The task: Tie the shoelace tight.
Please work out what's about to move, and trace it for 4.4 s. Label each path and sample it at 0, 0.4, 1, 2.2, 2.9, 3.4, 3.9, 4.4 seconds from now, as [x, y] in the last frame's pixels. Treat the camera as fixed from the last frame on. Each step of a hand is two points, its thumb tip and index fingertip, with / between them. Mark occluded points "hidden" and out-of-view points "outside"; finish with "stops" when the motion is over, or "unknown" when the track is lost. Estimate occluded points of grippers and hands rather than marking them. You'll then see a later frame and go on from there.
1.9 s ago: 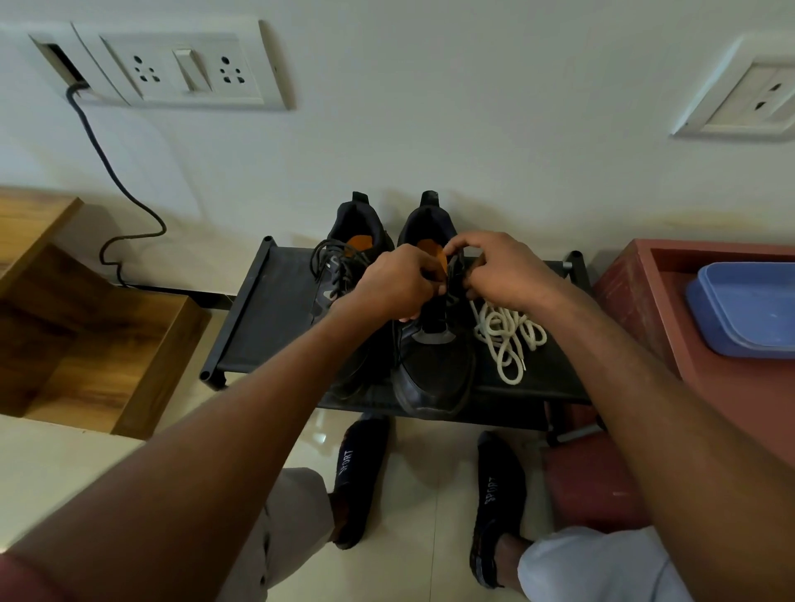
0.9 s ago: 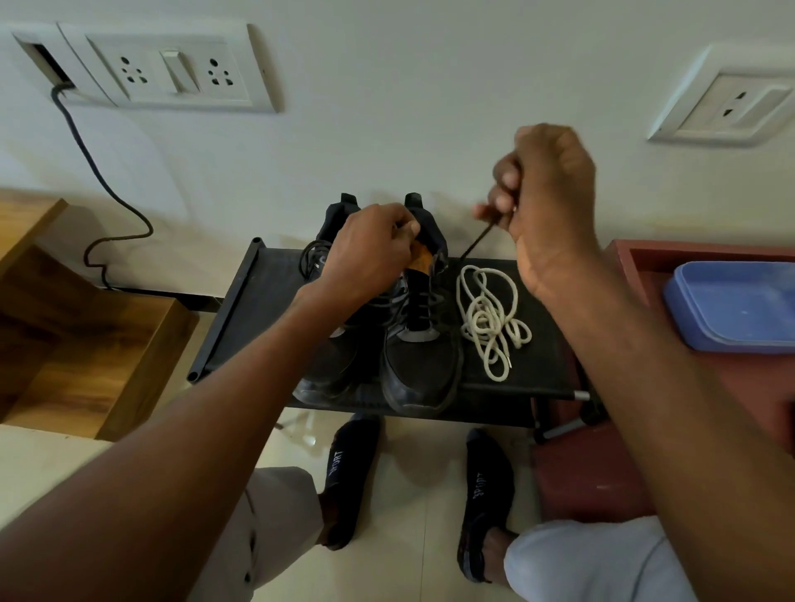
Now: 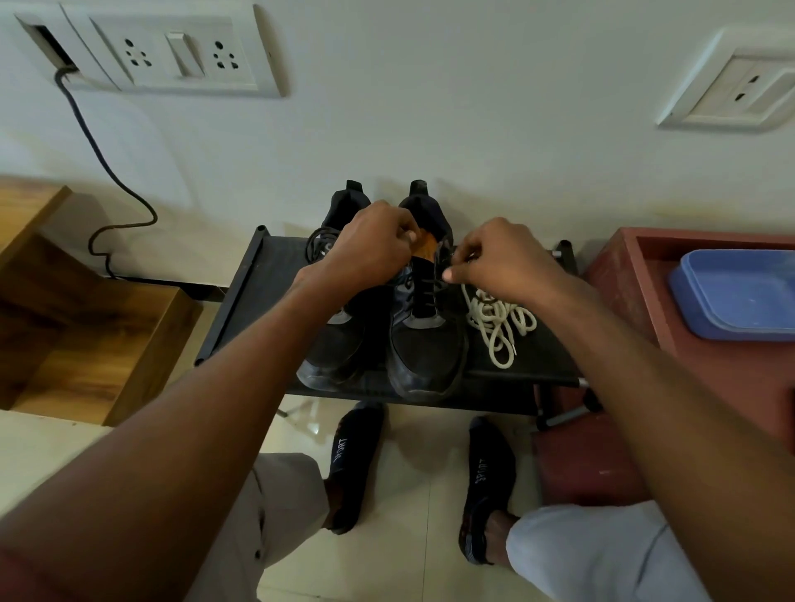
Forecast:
black shoelace: [445, 273] [462, 256] [461, 224] [428, 231] [441, 254] [438, 255] [427, 239] [417, 243]
left hand: [408, 230]/[416, 234] [405, 248]/[418, 243] [402, 191]/[406, 193] [419, 182]/[429, 197] [394, 209]/[399, 218] [397, 209]/[403, 219] [391, 187]/[403, 221] [397, 218]/[397, 215]
right hand: [444, 274]/[455, 269] [469, 238]/[471, 241] [487, 161]/[471, 153] [452, 188]/[442, 181] [457, 232]/[445, 219] [450, 227]/[449, 228] [431, 212]/[421, 216] [413, 233]/[415, 231]

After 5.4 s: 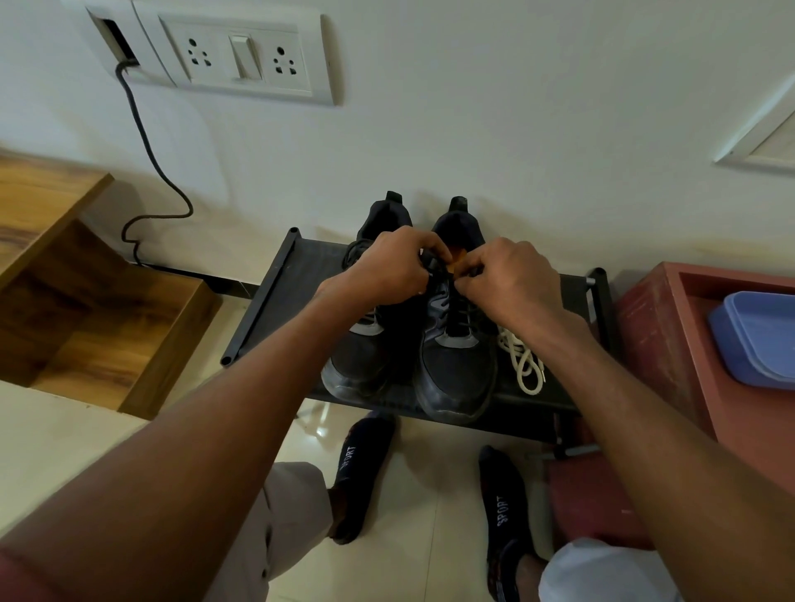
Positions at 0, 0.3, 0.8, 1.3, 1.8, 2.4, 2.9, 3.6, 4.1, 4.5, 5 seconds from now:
black shoelace: [453, 283] [452, 286] [451, 283] [434, 270] [429, 277] [438, 237] [452, 234] [420, 262] [402, 251] [429, 277] [463, 257]
left hand: [409, 280]/[443, 266] [407, 281]/[427, 260] [437, 272]/[427, 277] [422, 232]/[418, 241] [408, 241]/[422, 248] [406, 254]/[426, 258] [437, 260]/[444, 265] [399, 219]/[421, 216] [315, 121]/[357, 149] [372, 259]/[363, 263] [383, 228]/[375, 216]
right hand: [458, 278]/[453, 270] [449, 281]/[443, 270] [466, 275]/[449, 263] [435, 274]/[439, 264] [446, 273]/[460, 266] [477, 205]/[469, 221] [489, 163]/[466, 178] [448, 304]/[438, 294] [438, 236]/[444, 313] [463, 266]/[473, 260] [518, 190]/[511, 181]

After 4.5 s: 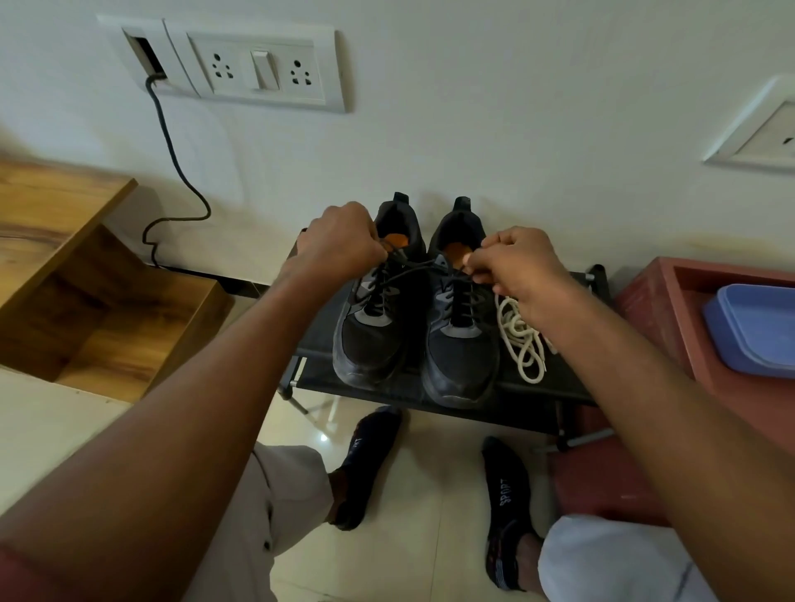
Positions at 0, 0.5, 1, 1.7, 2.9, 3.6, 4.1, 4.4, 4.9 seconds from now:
black shoelace: [435, 271] [467, 251] [467, 251] [470, 261] [472, 269] [468, 283] [476, 284] stops
left hand: [381, 254]/[373, 258] [391, 225]/[384, 215] [434, 244]/[421, 268] [478, 232]/[473, 240] [466, 242]/[465, 249] [464, 270]/[466, 276] [471, 270]/[476, 275] [467, 269]/[473, 273] [471, 268]/[468, 281]
right hand: [466, 260]/[476, 254] [516, 187]/[510, 179] [527, 198]/[532, 206] [484, 218]/[480, 225] [498, 240]/[485, 232] [507, 280]/[475, 256] [505, 280]/[476, 257] [507, 279]/[475, 256] [501, 275]/[476, 255]

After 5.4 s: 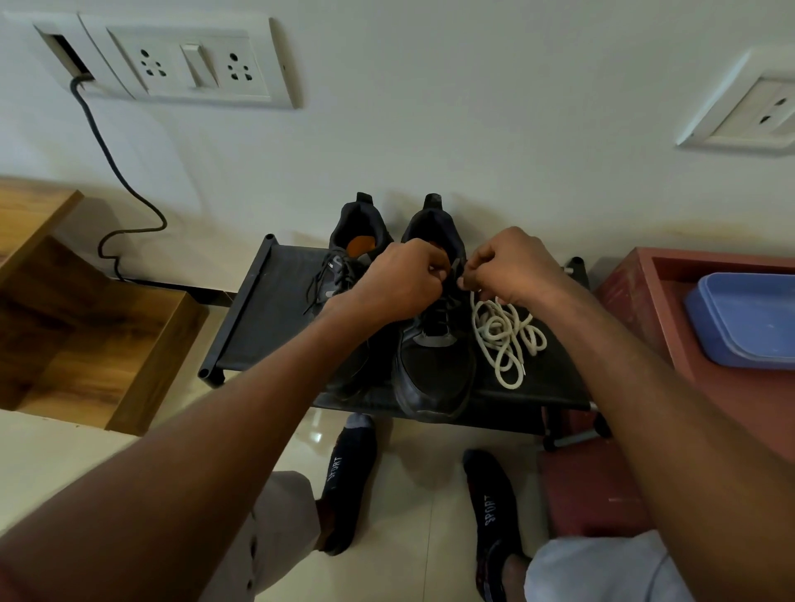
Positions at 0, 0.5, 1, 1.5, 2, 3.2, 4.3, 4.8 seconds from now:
black shoelace: [452, 288] [464, 262] [479, 228] [446, 277] [448, 273] [445, 242] [452, 245] [433, 281]
left hand: [434, 269]/[449, 275] [418, 258]/[427, 265] [405, 252]/[424, 259] [404, 253]/[425, 260] [421, 282]/[405, 256] [420, 185]/[440, 199] [423, 269]/[424, 285] [390, 242]/[400, 248]
right hand: [460, 282]/[464, 280] [483, 199]/[480, 210] [552, 107]/[532, 131] [455, 246]/[462, 255] [461, 234]/[467, 239] [467, 217]/[452, 194] [522, 164]/[516, 165] [445, 257]/[437, 251]

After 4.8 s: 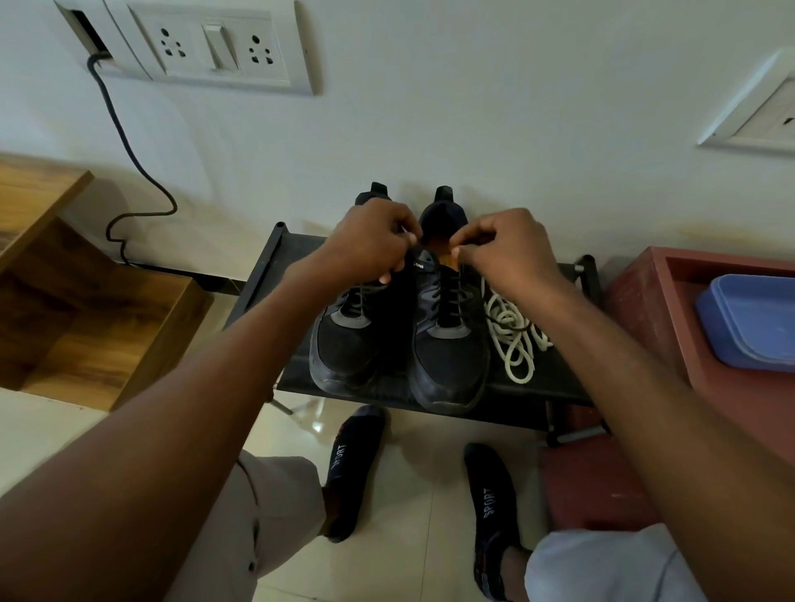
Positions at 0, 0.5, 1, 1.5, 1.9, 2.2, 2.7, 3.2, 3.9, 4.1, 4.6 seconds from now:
black shoelace: [447, 273] [454, 273] [448, 276] [445, 272] [444, 275] [444, 277] [442, 265] [417, 252] [419, 266] [423, 267] [439, 224]
left hand: [406, 233]/[416, 239] [400, 256]/[434, 249] [396, 266]/[429, 252] [399, 263]/[430, 252] [401, 262]/[432, 251] [402, 262]/[421, 243] [427, 256]/[415, 262] [399, 209]/[399, 217] [394, 230]/[409, 233] [395, 232]/[409, 237] [412, 239]/[421, 237]
right hand: [460, 249]/[453, 243] [467, 241]/[448, 226] [448, 252]/[449, 251] [443, 259]/[431, 256] [443, 254]/[436, 247] [442, 255]/[436, 253] [458, 265]/[432, 252] [422, 251]/[422, 244] [416, 271]/[438, 252] [429, 278]/[449, 262] [454, 154]/[443, 177]

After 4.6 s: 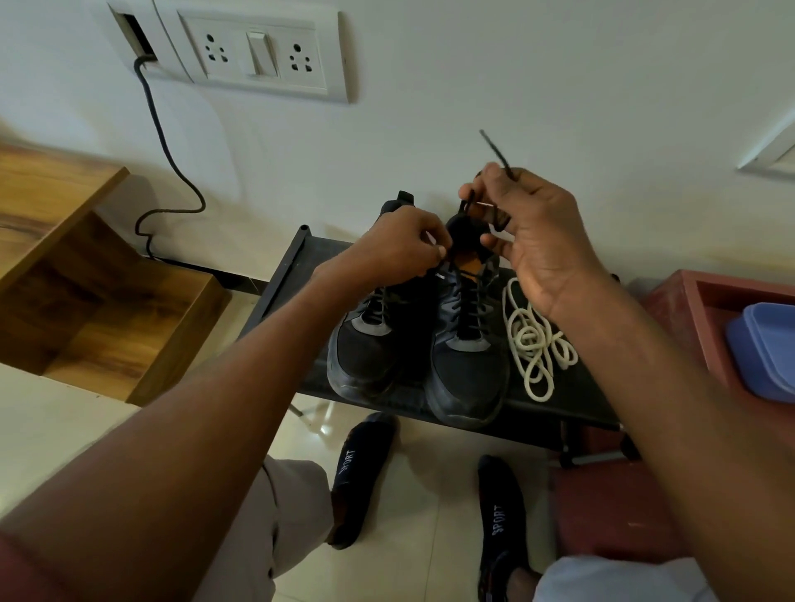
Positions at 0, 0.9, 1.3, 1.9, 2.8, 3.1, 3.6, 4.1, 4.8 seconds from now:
black shoelace: [467, 236] [409, 272] [436, 278] [486, 252] [455, 295] [465, 292] [467, 297] stops
left hand: [438, 249]/[446, 247] [375, 176]/[378, 209] [396, 213]/[391, 208] [430, 252]/[419, 278] [448, 242]/[450, 260] [460, 249]/[462, 266] [457, 254]/[464, 266] [466, 260]/[475, 270] [475, 264]/[481, 275]
right hand: [489, 168]/[476, 190] [426, 280]/[458, 304] [484, 242]/[491, 244] [579, 218]/[568, 207] [502, 271]/[486, 247] [499, 276]/[485, 261] [492, 275]/[485, 264] [500, 275]/[486, 267] [503, 270]/[487, 263]

